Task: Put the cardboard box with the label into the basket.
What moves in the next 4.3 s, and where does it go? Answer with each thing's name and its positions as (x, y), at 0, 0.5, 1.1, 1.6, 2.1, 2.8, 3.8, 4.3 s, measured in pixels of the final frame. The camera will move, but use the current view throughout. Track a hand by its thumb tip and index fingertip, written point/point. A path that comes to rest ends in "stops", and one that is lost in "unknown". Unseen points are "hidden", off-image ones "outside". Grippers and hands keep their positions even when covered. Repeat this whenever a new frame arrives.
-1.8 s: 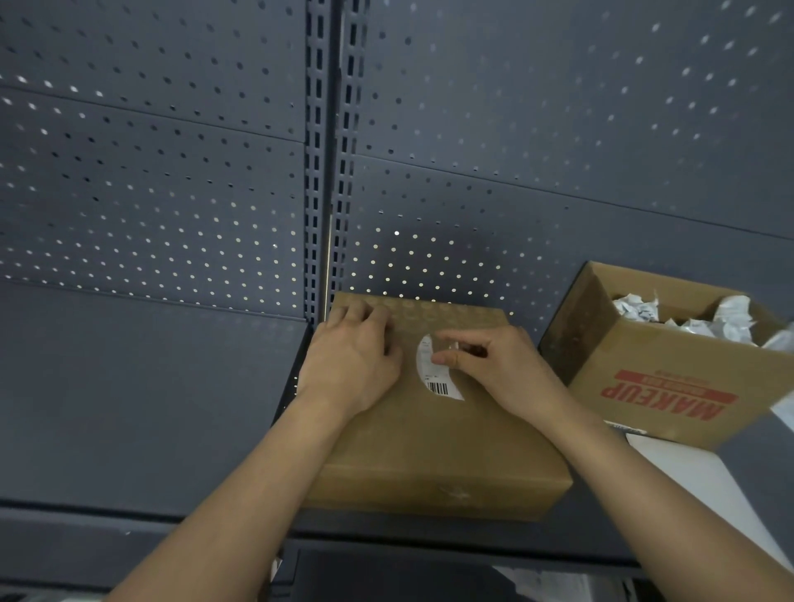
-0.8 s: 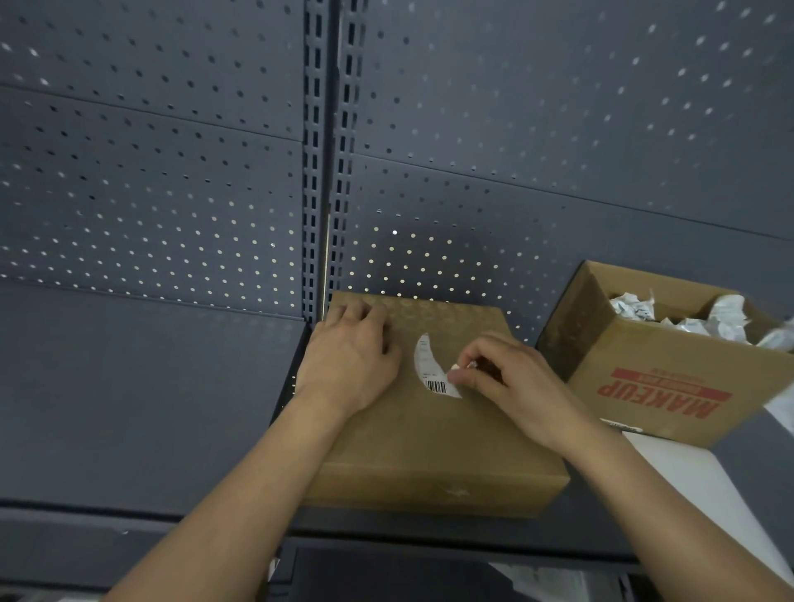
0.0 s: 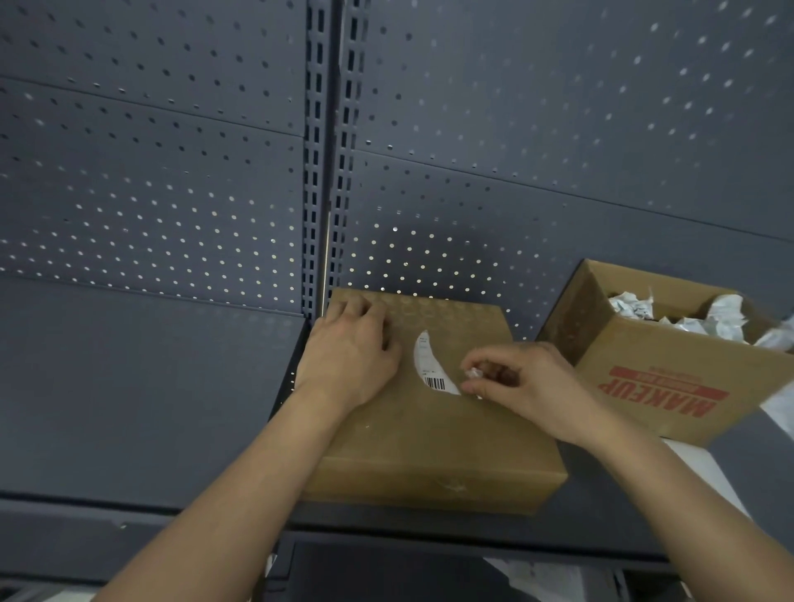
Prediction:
right hand: (462, 386)/(451, 363) (453, 385)/(452, 389) (459, 377)/(461, 387) (463, 390)/(473, 396) (455, 379)/(447, 378) (442, 376)/(440, 380) (444, 350)/(445, 362) (444, 329)/(429, 333)

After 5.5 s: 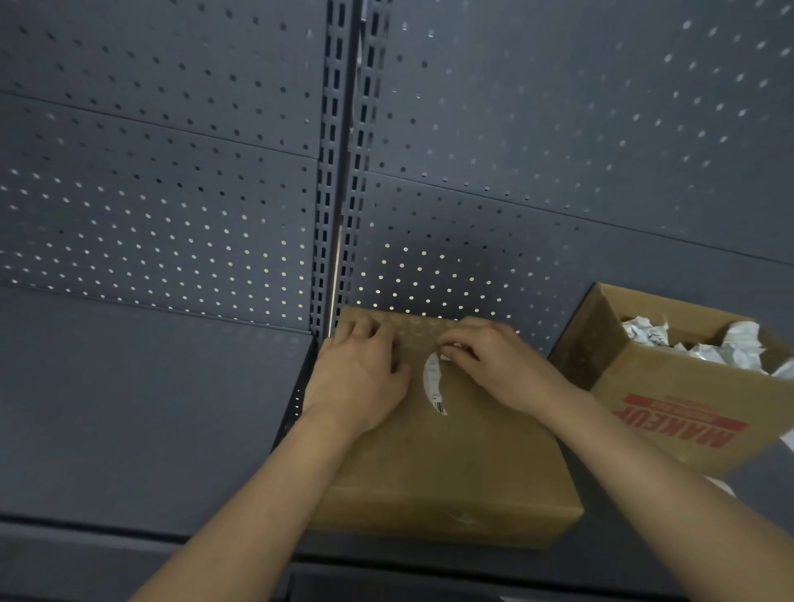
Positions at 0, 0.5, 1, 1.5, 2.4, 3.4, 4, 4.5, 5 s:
torn old barcode label: (433, 382) (433, 383) (433, 385) (435, 386) (445, 389) (445, 402) (487, 407) (509, 393) (582, 426)
left hand: (400, 358)/(392, 340) (401, 358)/(392, 343) (400, 358)/(392, 341) (401, 358)/(392, 341) (401, 356)/(391, 339) (400, 357)/(392, 341) (400, 357)/(394, 340) (400, 358)/(394, 345) (409, 353)/(399, 357)
right hand: (444, 346)/(434, 346) (438, 344)/(437, 349) (443, 351)/(445, 356) (436, 372)/(441, 360) (453, 361)/(434, 346) (447, 399)/(431, 384) (473, 386)/(462, 389) (510, 373)/(505, 383) (586, 396)/(593, 403)

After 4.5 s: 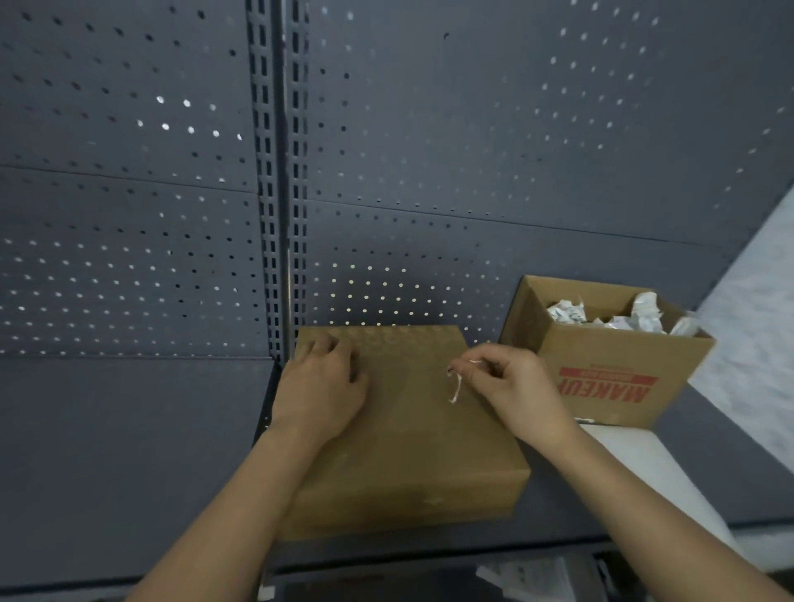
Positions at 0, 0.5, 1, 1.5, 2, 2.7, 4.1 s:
torn old barcode label: (457, 382) (518, 399) (586, 395) (654, 387) (712, 331) (676, 315) hidden
long white backing paper: (658, 478) (658, 478) (658, 478) (658, 478) (658, 478) (725, 532) outside
left hand: (358, 368)/(351, 357) (365, 362)/(356, 367) (461, 373)/(453, 373) (509, 387)/(505, 387) (577, 413)/(572, 411) (617, 460)/(605, 434) (601, 395)/(608, 358)
right hand: (455, 365)/(452, 374) (519, 373)/(524, 378) (596, 377)/(585, 387) (665, 363)/(651, 379) (709, 312)/(711, 328) (671, 302)/(672, 309) (596, 301)/(624, 323)

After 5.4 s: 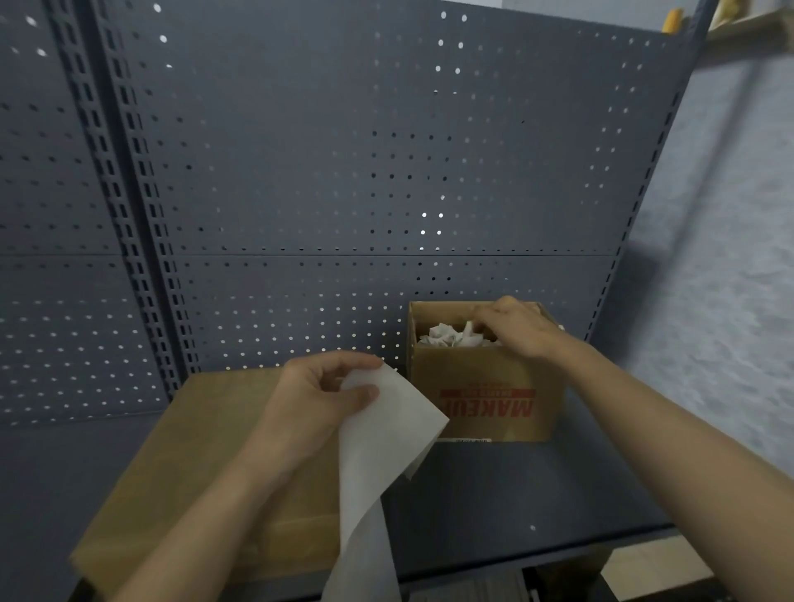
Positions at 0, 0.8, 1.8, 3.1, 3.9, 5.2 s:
long white backing paper: (375, 472) (394, 466) (421, 466) (371, 439) (355, 420) (400, 342)
white shipping label: hidden hidden hidden (462, 331) (480, 316) (564, 306)
left hand: (373, 386)/(382, 363) (395, 385)/(405, 358) (431, 382)/(438, 348) (357, 384)/(347, 383) (320, 390)/(307, 410) (319, 336)/(330, 369)
right hand: (470, 306)/(478, 342) (483, 310)/(473, 315) (455, 344)/(447, 348) (508, 291)/(497, 301) (543, 275)/(530, 281) (622, 276)/(609, 275)

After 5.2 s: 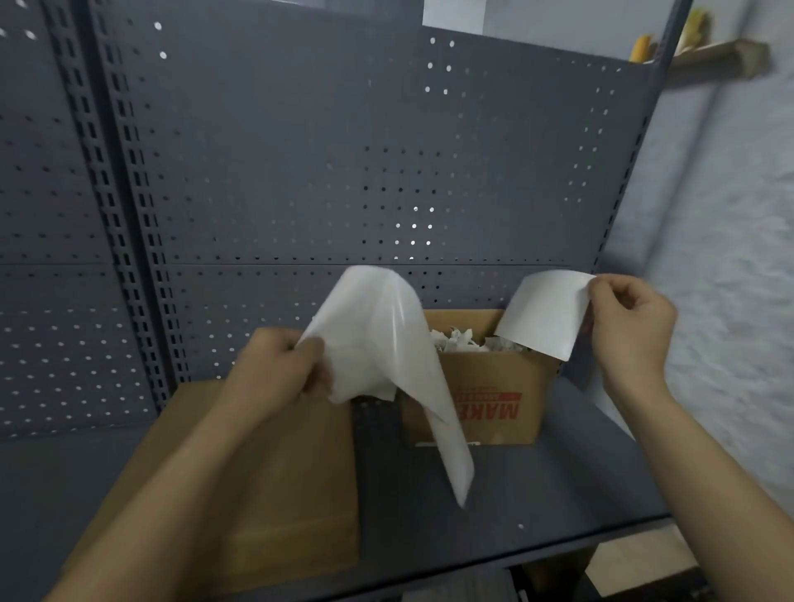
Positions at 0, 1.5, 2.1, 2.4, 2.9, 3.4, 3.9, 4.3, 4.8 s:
long white backing paper: (397, 348) (468, 358) (462, 352) stops
white shipping label: (546, 313) (584, 315) (518, 289) (372, 320) (231, 354) (210, 401) (210, 410) (224, 424) (224, 431)
left hand: (314, 344)/(325, 376) (414, 324)/(419, 318) (394, 291)/(399, 297) (346, 270)/(373, 314) (221, 342)/(250, 352) (188, 386)/(217, 387) (196, 413)/(216, 411) (200, 445)/(202, 420) (210, 479)/(204, 377)
right hand: (597, 285)/(586, 284) (648, 282)/(636, 285) (567, 249)/(555, 252) (388, 289)/(380, 283) (219, 399)/(217, 380) (273, 379)/(267, 378) (265, 396)/(258, 398) (261, 422)/(271, 415) (265, 462)/(273, 429)

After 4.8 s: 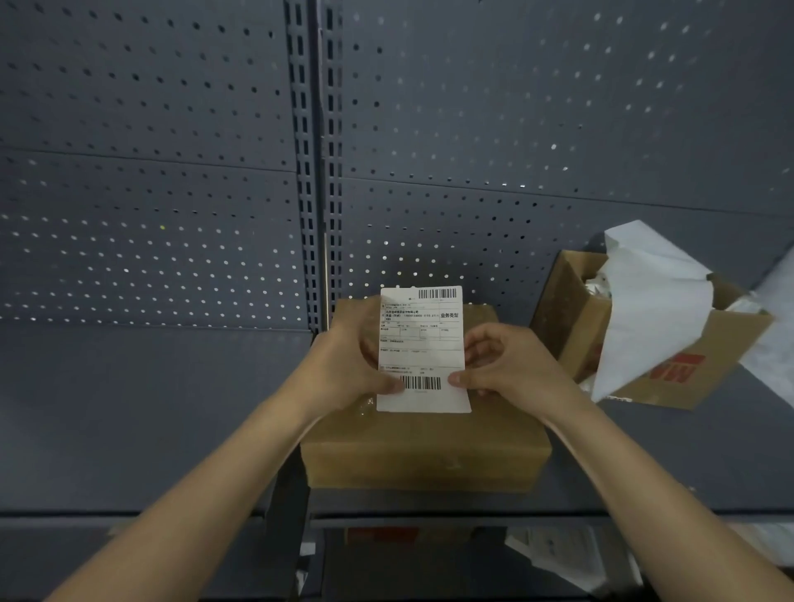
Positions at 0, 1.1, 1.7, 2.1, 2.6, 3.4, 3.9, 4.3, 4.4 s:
white shipping label: (422, 349) (419, 366) (422, 367) (416, 374) (416, 374) (416, 374) (416, 374) (407, 379) (409, 381)
left hand: (405, 391)/(398, 294) (403, 393)/(389, 365) (405, 334)/(395, 338) (392, 309)/(388, 312) (404, 353)/(394, 312) (399, 372)/(400, 331) (368, 357)/(348, 320) (356, 366)/(350, 370) (353, 371)/(352, 369)
right hand: (450, 383)/(454, 354) (439, 401)/(459, 383) (424, 344)/(433, 354) (430, 317)/(438, 325) (419, 344)/(425, 310) (424, 376)/(416, 341) (487, 361)/(484, 330) (500, 377)/(486, 373) (505, 380)/(488, 379)

